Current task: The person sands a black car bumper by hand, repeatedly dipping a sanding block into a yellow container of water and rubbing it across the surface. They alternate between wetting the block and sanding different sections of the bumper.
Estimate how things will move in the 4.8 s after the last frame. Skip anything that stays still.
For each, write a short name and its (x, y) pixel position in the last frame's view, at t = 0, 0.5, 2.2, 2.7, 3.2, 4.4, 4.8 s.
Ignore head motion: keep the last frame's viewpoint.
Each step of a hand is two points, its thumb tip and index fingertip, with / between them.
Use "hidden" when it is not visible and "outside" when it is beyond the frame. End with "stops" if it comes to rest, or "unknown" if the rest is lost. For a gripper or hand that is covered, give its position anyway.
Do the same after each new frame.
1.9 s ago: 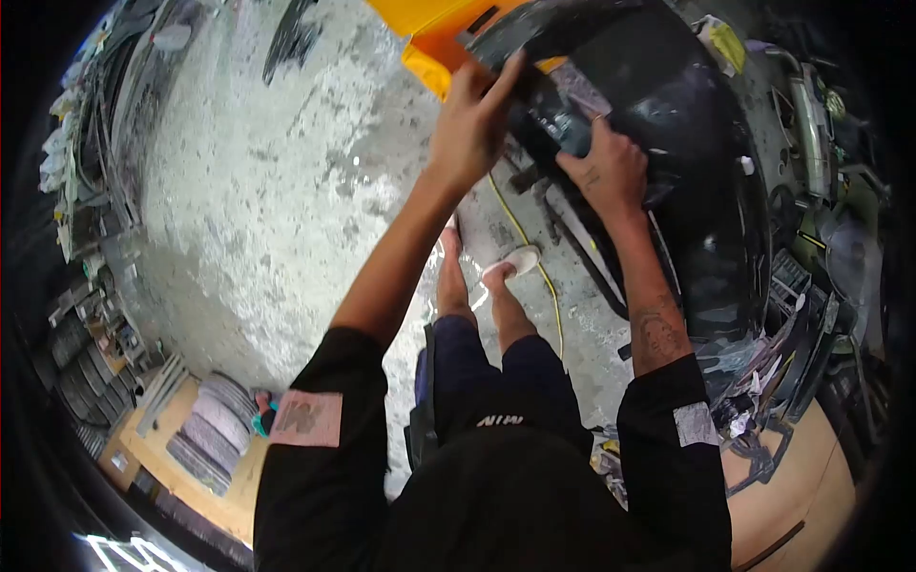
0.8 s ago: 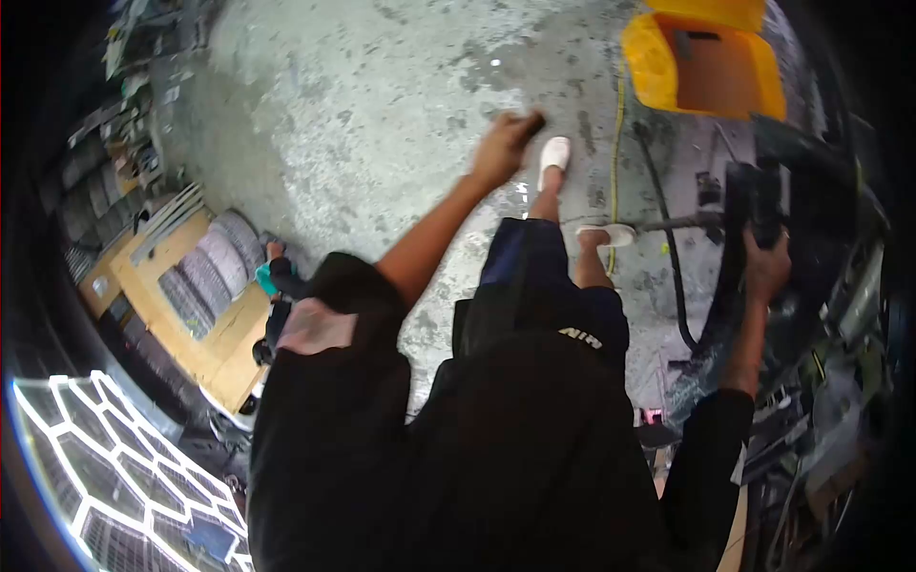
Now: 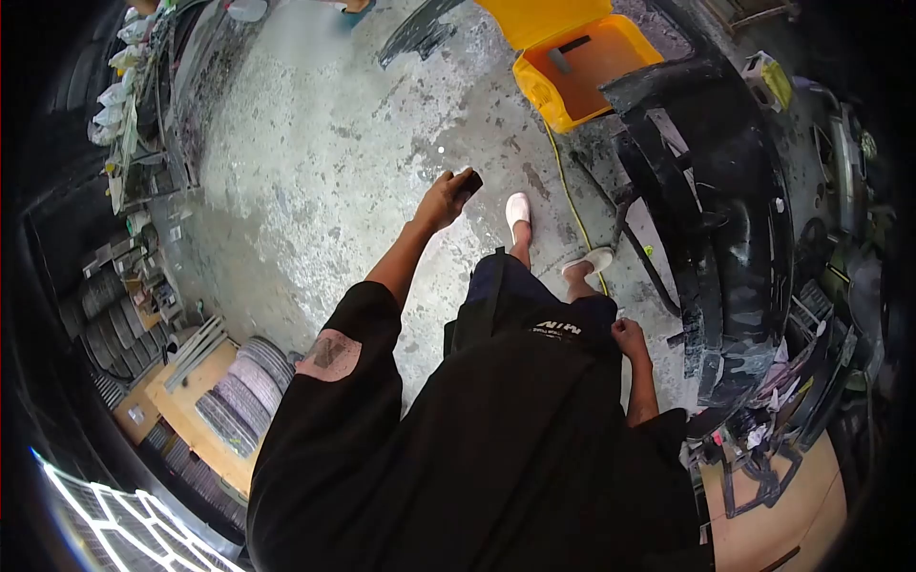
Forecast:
black sanding block: (468, 186) (507, 179) (609, 2) (710, 161) (692, 157) (652, 150) (609, 121)
cigarette: (698, 287) (735, 312) hidden hidden hidden hidden hidden
left hand: (467, 194)/(471, 170) (513, 174)/(507, 150) (611, 36)/(627, 24) (702, 170)/(727, 144) (693, 167)/(697, 128) (655, 170)/(656, 131) (621, 142)/(602, 113)
right hand: (610, 324)/(616, 326) (714, 307)/(717, 305) (763, 239)/(774, 239) (768, 261)/(795, 265) (764, 241)/(784, 239) (749, 220)/(767, 215) (749, 222)/(769, 218)

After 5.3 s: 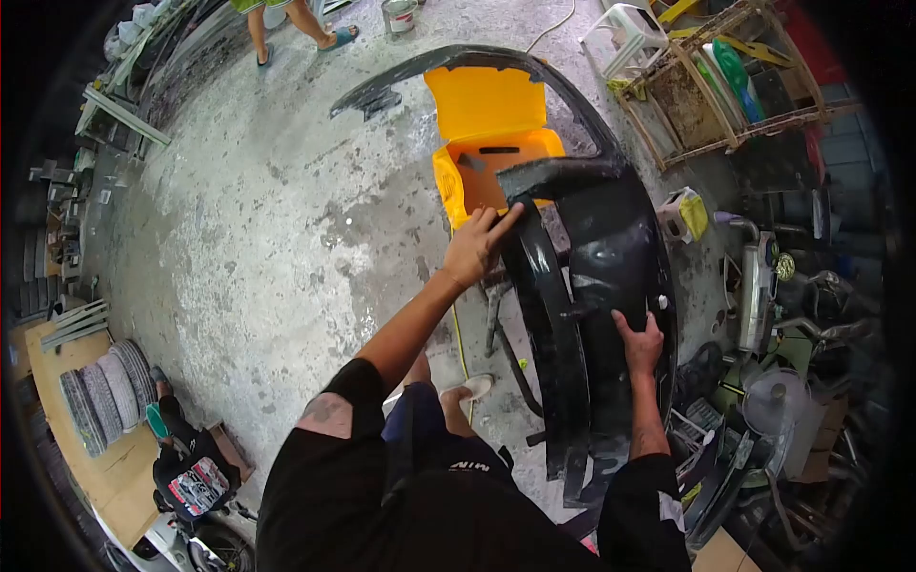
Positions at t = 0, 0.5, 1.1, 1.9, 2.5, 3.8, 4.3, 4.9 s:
black sanding block: (504, 226) (524, 196) (451, 219) (492, 208) (534, 195) (528, 207) (534, 208) (486, 231)
left hand: (494, 243)/(519, 203) (514, 216)/(548, 177) (438, 228)/(461, 187) (477, 225)/(490, 190) (519, 209)/(548, 181) (524, 210)/(548, 189) (536, 206)/(559, 186) (473, 236)/(507, 201)

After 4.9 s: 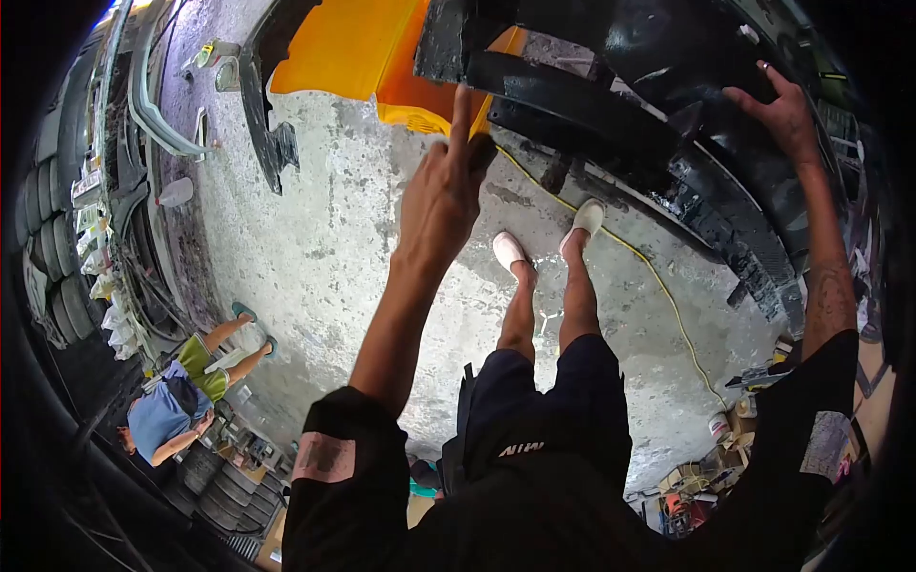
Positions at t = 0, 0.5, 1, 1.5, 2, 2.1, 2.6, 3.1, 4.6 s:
black sanding block: (481, 152) (491, 136) (502, 121) (515, 102) (520, 96) (532, 104) (593, 144) (577, 129) (642, 138)
left hand: (478, 168)/(456, 97) (479, 173)/(508, 110) (466, 132)/(475, 70) (522, 118)/(493, 75) (529, 104)/(495, 56) (543, 114)/(505, 71) (585, 146)/(563, 111) (605, 154)/(580, 121) (631, 125)/(600, 92)

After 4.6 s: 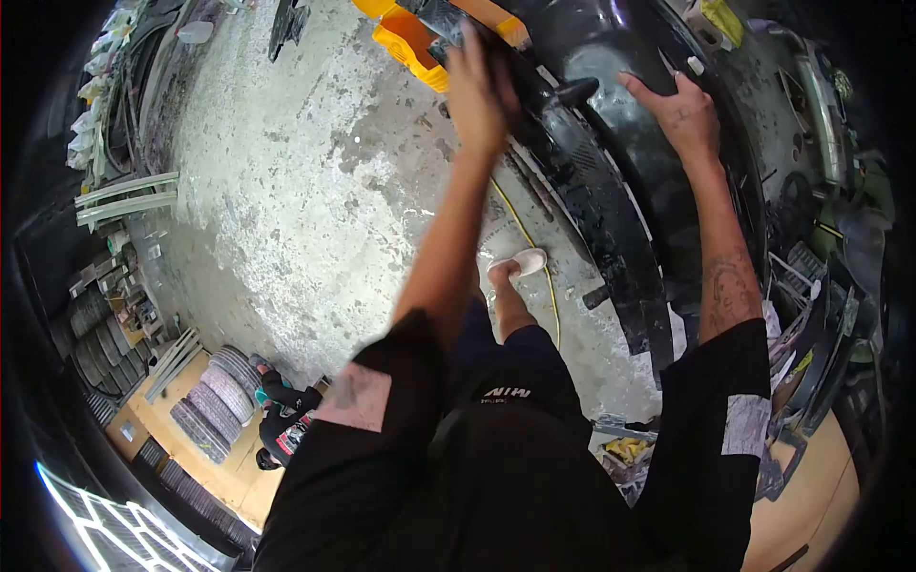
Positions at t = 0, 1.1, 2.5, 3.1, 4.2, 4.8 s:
black sanding block: (498, 69) (479, 55) hidden (529, 124) outside outside
left hand: (496, 60)/(468, 24) (488, 49)/(452, 10) outside (530, 128)/(511, 80) (455, 0)/outside outside
right hand: (620, 82)/(672, 74) (621, 90)/(674, 82) (625, 92)/(677, 84) (625, 91)/(677, 84) (633, 104)/(675, 89) (633, 104)/(679, 93)

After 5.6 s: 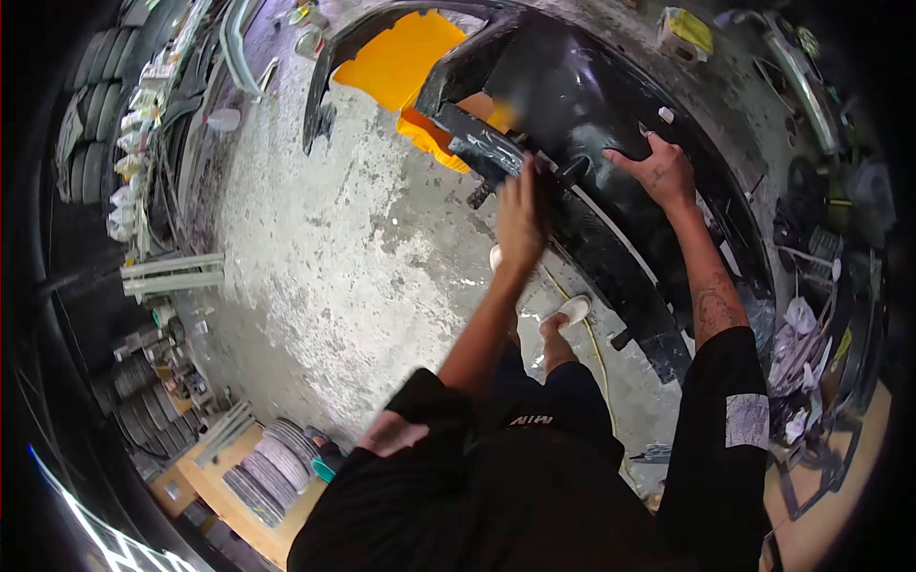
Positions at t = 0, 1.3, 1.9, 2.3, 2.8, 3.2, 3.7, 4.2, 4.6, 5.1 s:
black sanding block: (544, 193) (462, 139) (511, 162) (536, 203) (550, 154) (503, 144) (556, 194) (564, 184) (586, 157) (542, 205)
left hand: (533, 192)/(522, 156) (488, 163)/(456, 131) (511, 160)/(480, 131) (540, 208)/(529, 167) (560, 169)/(553, 118) (513, 145)/(486, 112) (557, 217)/(569, 179) (561, 211)/(577, 166) (586, 194)/(598, 140) (542, 233)/(554, 188)
right hand: (607, 159)/(645, 152) (609, 154)/(645, 143) (604, 153)/(647, 137) (604, 156)/(643, 145) (612, 157)/(647, 145) (607, 153)/(644, 140) (614, 147)/(651, 149) (620, 137)/(654, 156) stops

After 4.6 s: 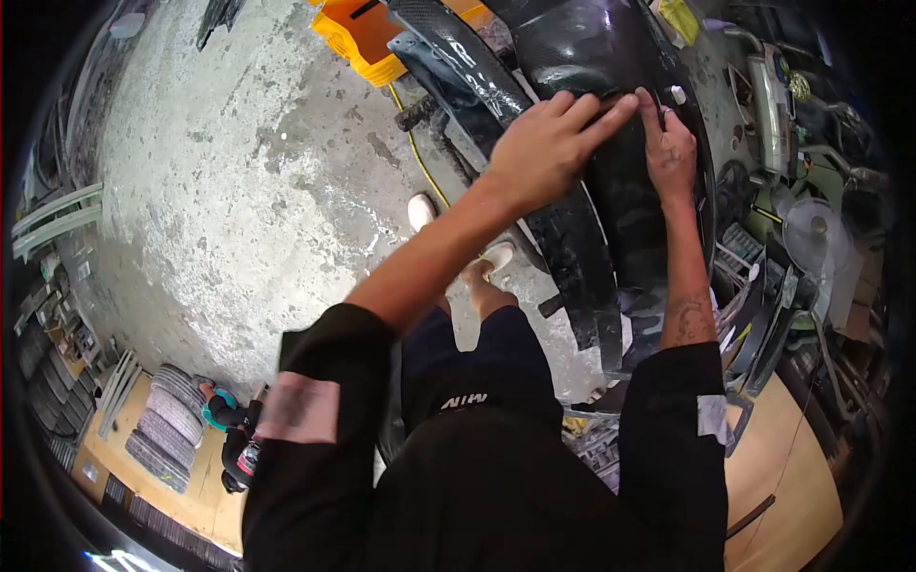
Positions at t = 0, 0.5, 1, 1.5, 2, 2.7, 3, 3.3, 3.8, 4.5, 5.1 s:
black sanding block: (604, 110) (516, 150) (502, 176) (580, 124) (545, 148) (592, 122) (547, 130) (504, 170) (588, 136) (569, 166) (595, 181)
left hand: (581, 152)/(637, 98) (500, 182)/(546, 133) (495, 181)/(504, 134) (565, 135)/(607, 98) (537, 152)/(571, 118) (564, 157)/(628, 127) (533, 154)/(587, 124) (499, 184)/(512, 145) (568, 162)/(613, 126) (558, 192)/(578, 149) (592, 183)/(619, 145)

